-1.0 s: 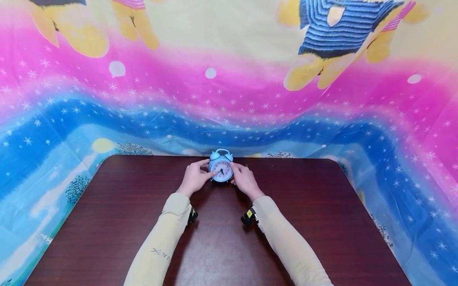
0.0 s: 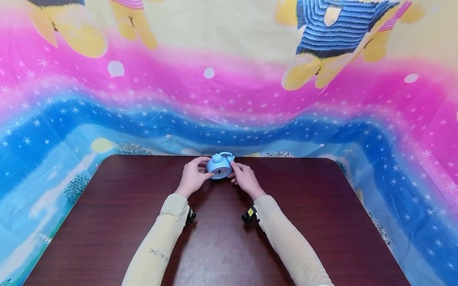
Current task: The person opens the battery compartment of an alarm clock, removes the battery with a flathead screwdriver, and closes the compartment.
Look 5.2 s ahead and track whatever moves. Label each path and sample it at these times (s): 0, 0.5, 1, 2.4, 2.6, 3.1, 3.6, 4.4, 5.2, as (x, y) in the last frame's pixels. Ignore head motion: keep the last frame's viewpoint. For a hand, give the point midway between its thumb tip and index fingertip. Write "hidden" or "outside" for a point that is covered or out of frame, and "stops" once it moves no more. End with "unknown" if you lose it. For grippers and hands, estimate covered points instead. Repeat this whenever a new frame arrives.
light blue alarm clock: (220, 167) (220, 167) (220, 167) (220, 170) (219, 170) (219, 170) (216, 169) (216, 169) (216, 177)
right hand: (232, 165) (236, 163) (237, 165) (232, 169) (232, 168) (231, 169) (229, 169) (228, 169) (228, 177)

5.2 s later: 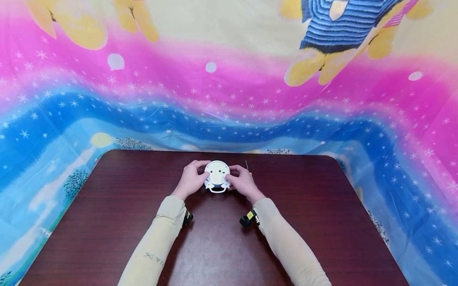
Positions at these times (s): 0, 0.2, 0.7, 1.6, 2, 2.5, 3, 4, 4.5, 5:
left hand: (211, 168) (210, 169) (210, 171) (211, 174) (210, 174) (213, 174) (216, 179) stops
right hand: (228, 173) (228, 174) (228, 175) (226, 176) (226, 176) (226, 176) (226, 177) (226, 173) (221, 170) (217, 172)

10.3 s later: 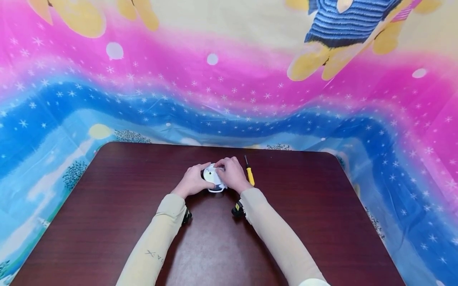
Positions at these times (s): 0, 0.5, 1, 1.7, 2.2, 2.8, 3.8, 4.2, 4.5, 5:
white battery cover: (216, 166) (220, 165) (227, 164) (239, 161) (248, 162) (259, 165) (274, 171) stops
right hand: (217, 168) (222, 166) (229, 163) (241, 161) (250, 161) (262, 163) (276, 169) stops

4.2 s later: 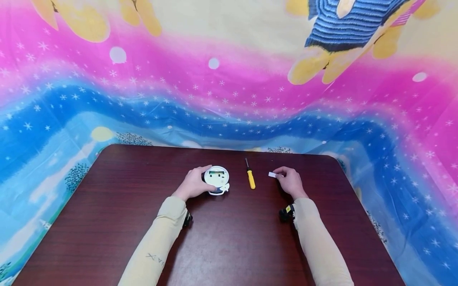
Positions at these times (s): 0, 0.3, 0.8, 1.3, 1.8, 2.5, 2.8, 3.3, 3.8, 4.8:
right hand: (278, 174) (278, 175) (278, 175) (277, 175) (278, 171) (272, 166) (267, 164) (262, 164) (256, 168) (252, 179)

